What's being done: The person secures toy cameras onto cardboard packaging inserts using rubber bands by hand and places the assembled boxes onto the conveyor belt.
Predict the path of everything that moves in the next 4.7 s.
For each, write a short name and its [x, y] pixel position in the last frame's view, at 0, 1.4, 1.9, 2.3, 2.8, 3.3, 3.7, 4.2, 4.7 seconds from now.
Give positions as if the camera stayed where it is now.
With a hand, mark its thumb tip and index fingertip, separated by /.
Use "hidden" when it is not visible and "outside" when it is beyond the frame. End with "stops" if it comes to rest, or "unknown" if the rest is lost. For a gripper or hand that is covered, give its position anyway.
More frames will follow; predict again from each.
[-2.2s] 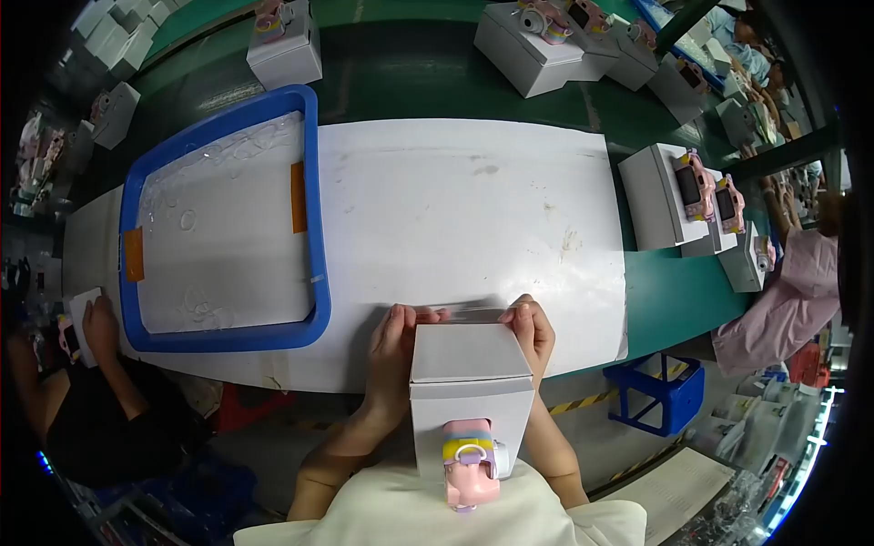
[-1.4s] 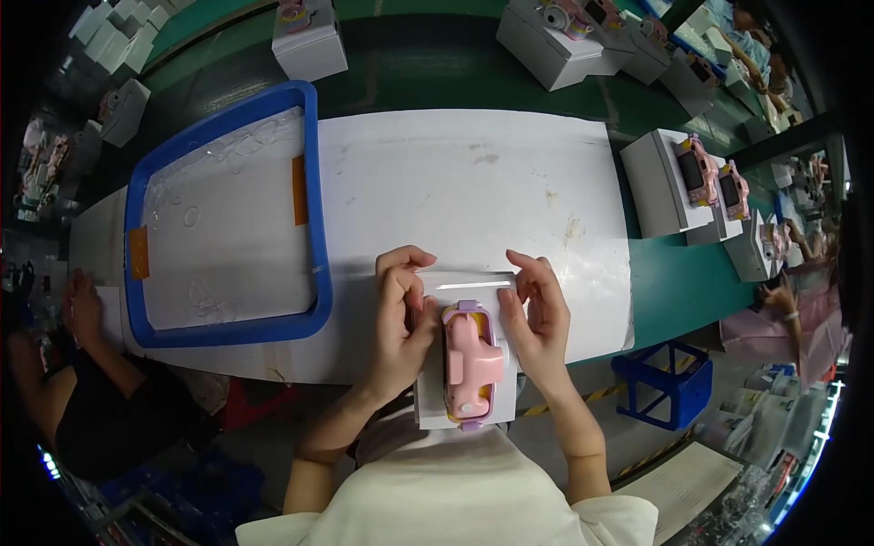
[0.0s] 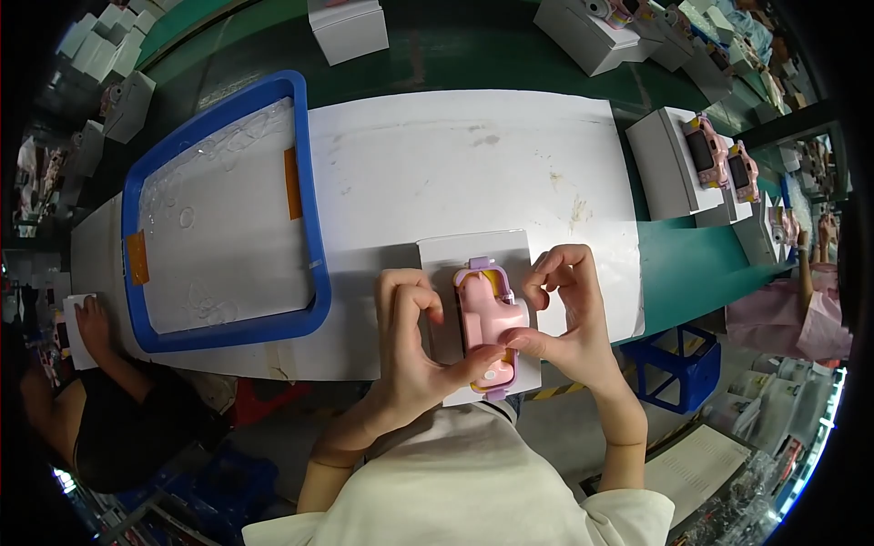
white box with pink toy camera: [481, 318] [459, 342] [464, 334] [460, 331] [471, 322] stops
left hand: [495, 337]/[441, 317] [464, 319]/[440, 296] [452, 406]/[383, 316] [476, 408]/[407, 317] [486, 400]/[421, 306] [493, 355]/[434, 279] [504, 357]/[438, 308] [502, 366]/[438, 324] [402, 280]/[430, 251]
right hand: [509, 322]/[541, 270] [520, 288]/[514, 292] [541, 314]/[534, 309] [495, 307]/[499, 313] [506, 307]/[516, 315] [505, 310]/[515, 305] [495, 347]/[515, 308] [498, 352]/[514, 318] [530, 388]/[550, 344]

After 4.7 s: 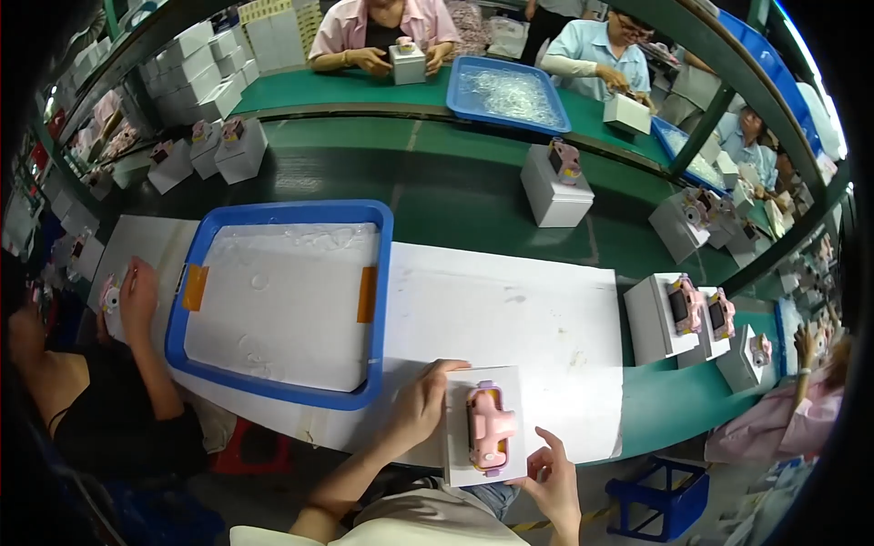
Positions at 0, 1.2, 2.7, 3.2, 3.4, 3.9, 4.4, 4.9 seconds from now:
white box with pink toy camera: [485, 425] [503, 403] [503, 403] [503, 403] [503, 403] [503, 403] [503, 403] [470, 483]
clear rubber band: hidden hidden [512, 469] [469, 520] [503, 503] [530, 502] [510, 343] hidden
left hand: [449, 380]/[468, 367] [257, 275]/[261, 275] [441, 426]/[463, 453] [458, 521]/[447, 529] [470, 506]/[460, 514] [315, 452]/[312, 452] [468, 330]/[463, 343] [455, 448]/[458, 448]
right hand: [520, 473]/[539, 445] [626, 370]/[609, 365] [564, 471]/[559, 483] [508, 525]/[488, 534] [528, 514]/[528, 531] [689, 488]/[660, 508] [553, 334]/[545, 353] [545, 422]/[538, 435]

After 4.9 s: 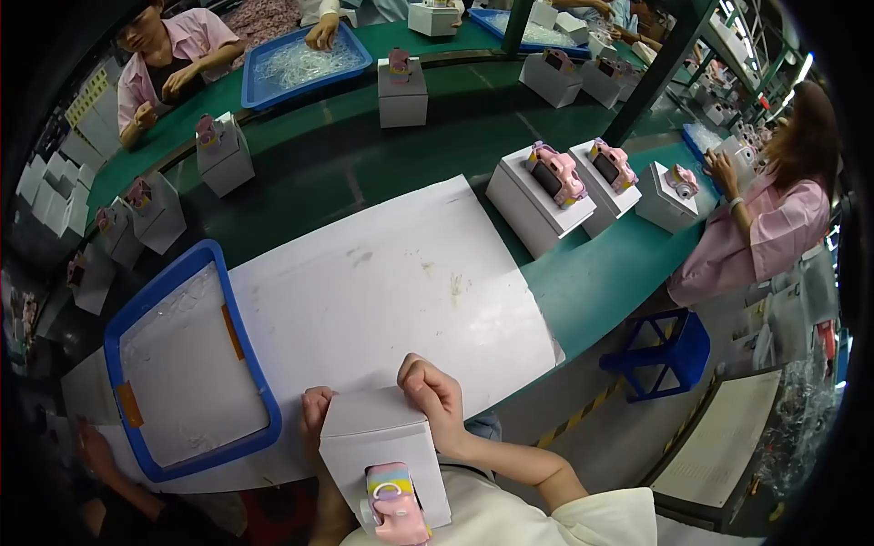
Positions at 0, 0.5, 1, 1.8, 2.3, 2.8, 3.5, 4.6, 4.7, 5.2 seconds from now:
white box with pink toy camera: [385, 464] [384, 479] [375, 434] [357, 415] [358, 403] [368, 405] [363, 417] [366, 402] [366, 402] [371, 324]
clear rubber band: hidden hidden hidden hidden hidden hidden [303, 432] [409, 414] [409, 414] hidden
left hand: [357, 434]/[368, 431] [388, 483]/[382, 452] [334, 411]/[319, 380] [363, 419]/[322, 394] [380, 421]/[334, 413] [332, 412]/[323, 413] [280, 410]/[303, 400] [306, 402]/[282, 377] [312, 401]/[286, 376] [346, 403]/[310, 371]
right hand: [410, 381]/[410, 398] [418, 412]/[422, 417] [389, 389]/[396, 379] [365, 419]/[376, 375] [374, 420]/[394, 405] [395, 389]/[411, 394] [385, 355]/[376, 363] [418, 367]/[404, 355] [426, 413]/[413, 386] [385, 384]/[447, 304]

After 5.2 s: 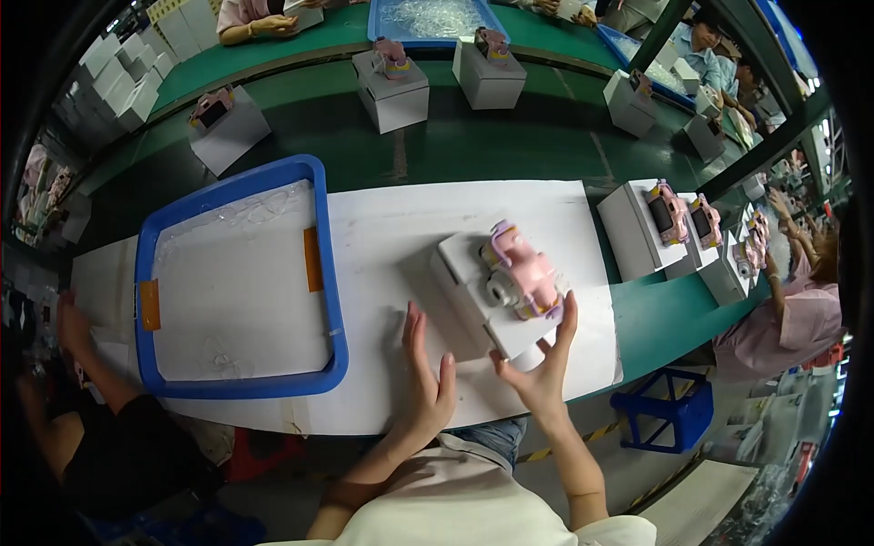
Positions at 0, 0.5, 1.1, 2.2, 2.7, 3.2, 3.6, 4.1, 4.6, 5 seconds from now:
white box with pink toy camera: [503, 291] [570, 113] [574, 122] stops
white box with pink toy camera: [643, 227] [643, 227] [643, 227] [416, 323] [414, 321] [414, 321] [414, 321] [414, 321] [414, 321] [392, 454]
clear rubber band: hidden hidden hidden hidden [181, 355] [294, 466] [362, 460] [370, 493] hidden hidden
left hand: [445, 363]/[422, 321] [397, 397]/[397, 379] [385, 398]/[390, 384] [205, 343]/[195, 321] [171, 335]/[170, 331] [276, 459]/[269, 455] [342, 475]/[345, 475] [235, 472]/[224, 471] [351, 280]/[350, 294] [344, 370]/[352, 382]
right hand: [493, 353]/[575, 293] [552, 125]/[607, 131] [632, 261]/[682, 252] [417, 424]/[464, 363] [456, 408]/[492, 360] [329, 473]/[346, 437] [363, 481]/[380, 486] [609, 456]/[595, 479] [427, 234]/[424, 259] [424, 363]/[422, 386]

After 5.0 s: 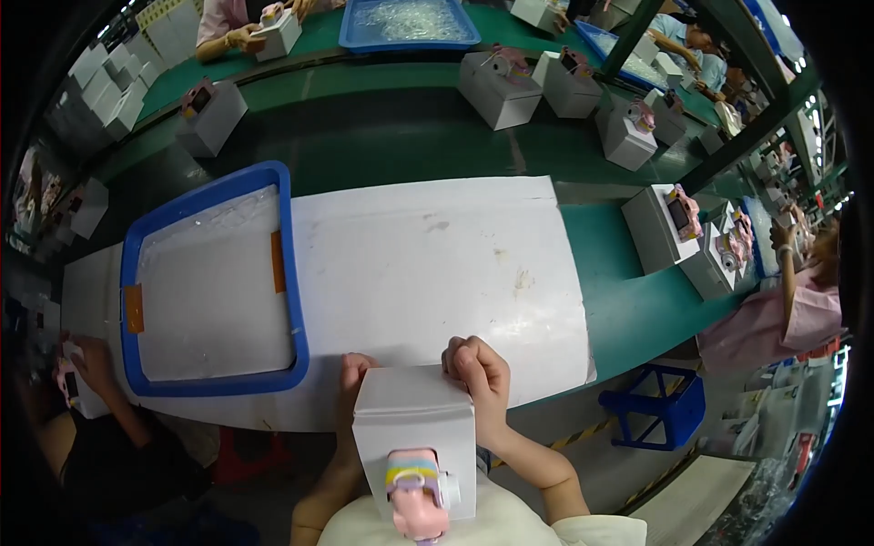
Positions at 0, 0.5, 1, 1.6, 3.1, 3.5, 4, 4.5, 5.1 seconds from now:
white box with pink toy camera: [417, 448] [429, 462] [429, 398] [436, 400] [419, 379] [409, 413] [421, 413] [423, 332] [430, 337]
left hand: [369, 363]/[375, 375] [359, 462]/[369, 415] [391, 364]/[375, 346] [408, 365]/[384, 352] [384, 373]/[376, 360] [368, 402]/[362, 375] [368, 380]/[347, 342] [376, 338]/[355, 286] [395, 436]/[401, 428]
right hand: [458, 348]/[457, 371] [465, 419]/[471, 414] [457, 359]/[465, 336] [446, 400]/[472, 346] [466, 330]/[458, 357] [463, 329]/[455, 362] [444, 344]/[428, 321] [511, 368]/[497, 346] [480, 260]/[454, 270]

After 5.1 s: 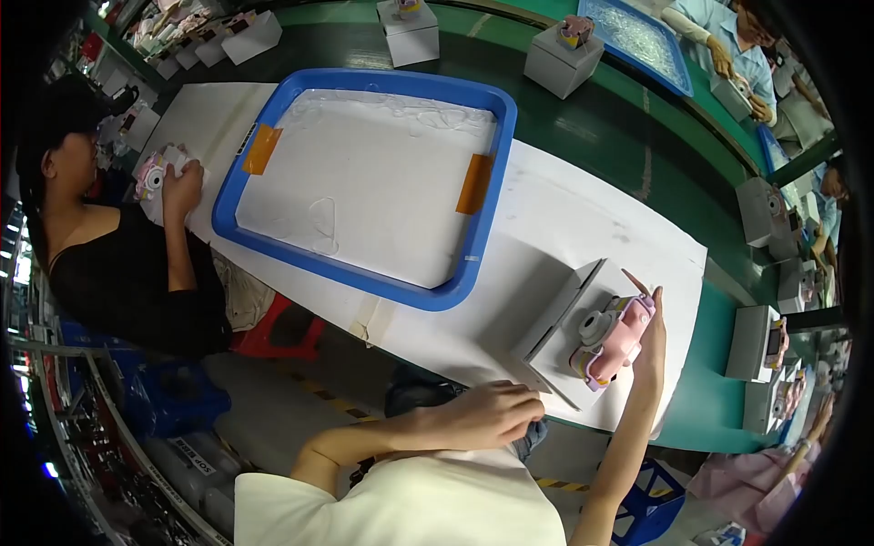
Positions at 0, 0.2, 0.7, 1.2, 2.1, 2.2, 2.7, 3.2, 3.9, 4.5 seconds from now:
white box with pink toy camera: [587, 334] [587, 330] [587, 330] [587, 330] [587, 330] [587, 330] [538, 435] [545, 430] [543, 350] hidden
clear rubber band: hidden hidden hidden [594, 418] [653, 249] [625, 274] [603, 312] [573, 356] hidden hidden
left hand: [515, 408]/[532, 405] [359, 254]/[371, 233] [271, 144]/[275, 146] [572, 453]/[576, 455] [613, 229]/[606, 237] [595, 242]/[585, 253] [526, 335]/[534, 356] [540, 336]/[540, 361] [507, 320]/[512, 317] [532, 335]/[538, 315]
right hand: [662, 296]/[631, 289] [672, 293]/[643, 279] [715, 361]/[705, 344] [603, 469]/[612, 428] [697, 285]/[684, 310] [670, 289]/[662, 309] [621, 383]/[608, 396] [616, 363]/[608, 373] [557, 338]/[565, 317] [587, 312]/[584, 298]

